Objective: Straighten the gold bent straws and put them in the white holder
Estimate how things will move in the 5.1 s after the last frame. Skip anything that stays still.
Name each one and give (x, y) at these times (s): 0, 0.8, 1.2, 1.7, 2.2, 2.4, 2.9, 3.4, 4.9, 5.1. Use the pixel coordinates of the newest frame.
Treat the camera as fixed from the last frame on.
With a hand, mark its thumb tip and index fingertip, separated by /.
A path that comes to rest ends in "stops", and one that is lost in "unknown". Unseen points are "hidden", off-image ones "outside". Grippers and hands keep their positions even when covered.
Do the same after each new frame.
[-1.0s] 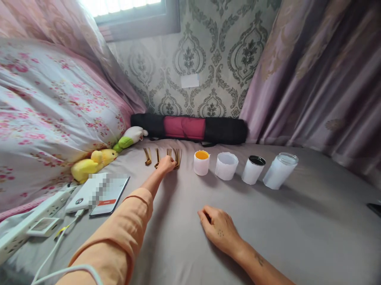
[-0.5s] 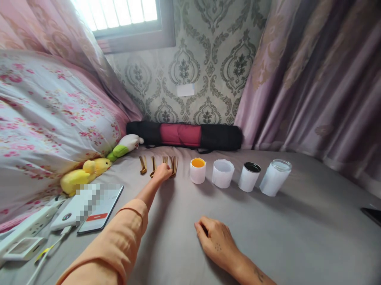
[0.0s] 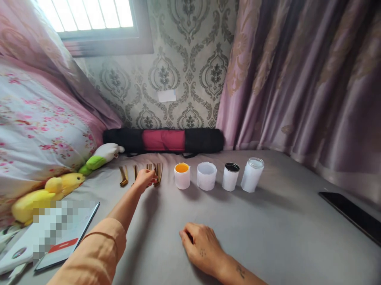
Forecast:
gold bent straw: hidden hidden (156, 184) (164, 196) (184, 195) (192, 200) (199, 207) (199, 208) (206, 210) (206, 213)
right hand: (185, 232)/(186, 242) (185, 235)/(187, 242) (184, 233)/(187, 244) (187, 224)/(186, 236) (197, 211)/(190, 215) (200, 208)/(191, 214) (197, 213)/(197, 217) (197, 213)/(196, 216) (200, 214)/(201, 215) (208, 207)/(206, 209)

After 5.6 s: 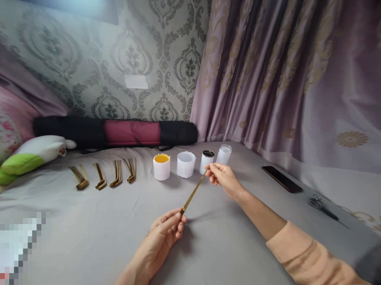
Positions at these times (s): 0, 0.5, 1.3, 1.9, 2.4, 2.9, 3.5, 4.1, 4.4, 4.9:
gold bent straw: (194, 192) (195, 193) (230, 162) (246, 139) (241, 133) (234, 140) (228, 148) stops
left hand: (181, 216)/(184, 209) (182, 216)/(184, 211) (174, 211)/(178, 208) (167, 213)/(170, 206) (172, 208)/(174, 202) (174, 210)/(176, 203) stops
right hand: (210, 164)/(206, 169) (212, 165)/(210, 171) (248, 143)/(247, 146) (264, 121)/(262, 124) (256, 114)/(253, 119) (243, 122)/(241, 126) (233, 136)/(231, 138) (229, 142)/(228, 144) stops

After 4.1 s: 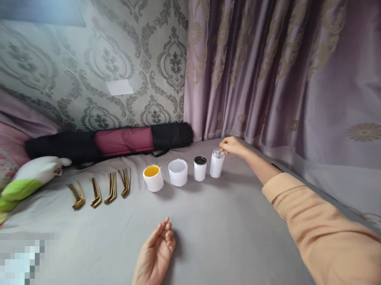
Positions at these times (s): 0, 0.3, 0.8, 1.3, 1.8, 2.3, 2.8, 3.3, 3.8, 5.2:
left hand: (164, 229)/(166, 220) (164, 228)/(166, 220) (165, 228)/(167, 220) (165, 228)/(167, 220) (165, 227)/(167, 220) (166, 226)/(167, 219) (162, 223)/(166, 219) (161, 222)/(166, 218) (162, 223)/(166, 220) (156, 210)/(156, 210)
right hand: (221, 146)/(220, 148) (221, 147)/(220, 149) (219, 147)/(220, 149) (219, 147)/(220, 148) (220, 145)/(220, 146) (222, 143)/(222, 143) (229, 138)/(230, 141) (229, 144)/(230, 147) (218, 163)/(219, 167) (177, 205)/(177, 213)

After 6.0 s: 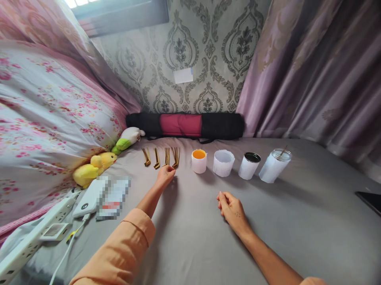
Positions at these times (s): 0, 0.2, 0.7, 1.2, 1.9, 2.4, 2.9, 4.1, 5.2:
left hand: (175, 172)/(176, 171) (173, 169)/(174, 169) (173, 164)/(174, 164) (174, 164)/(175, 164) (175, 165)/(176, 165) (175, 166)/(177, 165) (176, 164)/(177, 164) (182, 163)/(181, 160) (188, 172)/(189, 169)

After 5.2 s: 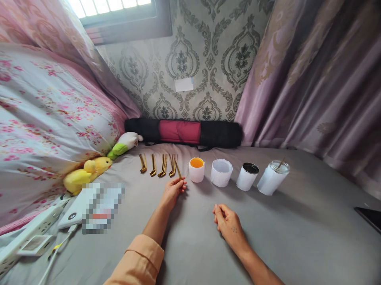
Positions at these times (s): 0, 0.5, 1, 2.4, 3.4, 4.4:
gold bent straw: (179, 171) (182, 180) (184, 183) (216, 205) (223, 209) (227, 203)
left hand: (185, 181)/(185, 178) (189, 191)/(191, 187) (193, 202)/(195, 196) (207, 221)/(214, 218) (213, 228)/(219, 229) (211, 223)/(215, 219)
right hand: (215, 206)/(213, 214) (215, 206)/(213, 214) (215, 206)/(213, 212) (223, 211)/(218, 204) (224, 207)/(221, 208) (227, 205)/(223, 204)

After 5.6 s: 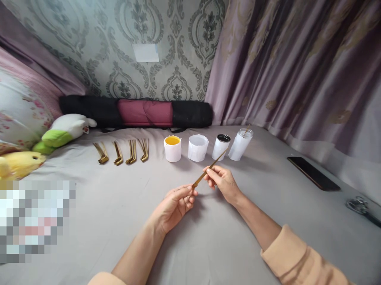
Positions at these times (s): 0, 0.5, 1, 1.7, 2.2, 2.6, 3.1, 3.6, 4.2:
gold bent straw: (208, 172) (207, 171) (208, 171) (209, 175) (209, 176) (209, 178) (210, 178) (234, 165) (268, 144)
left hand: (192, 189)/(194, 186) (192, 189)/(194, 187) (192, 190)/(194, 188) (193, 192)/(195, 189) (193, 192)/(194, 190) (193, 193)/(194, 191) (192, 192)/(192, 190) (187, 188)/(190, 185) (185, 187)/(188, 185)
right hand: (209, 170)/(205, 172) (209, 170)/(204, 171) (223, 159)/(216, 162) (233, 155)/(225, 158) (231, 156)/(225, 159) (232, 158)/(228, 161) (235, 156)/(231, 161) (263, 149)/(259, 152) (302, 127)/(299, 130)

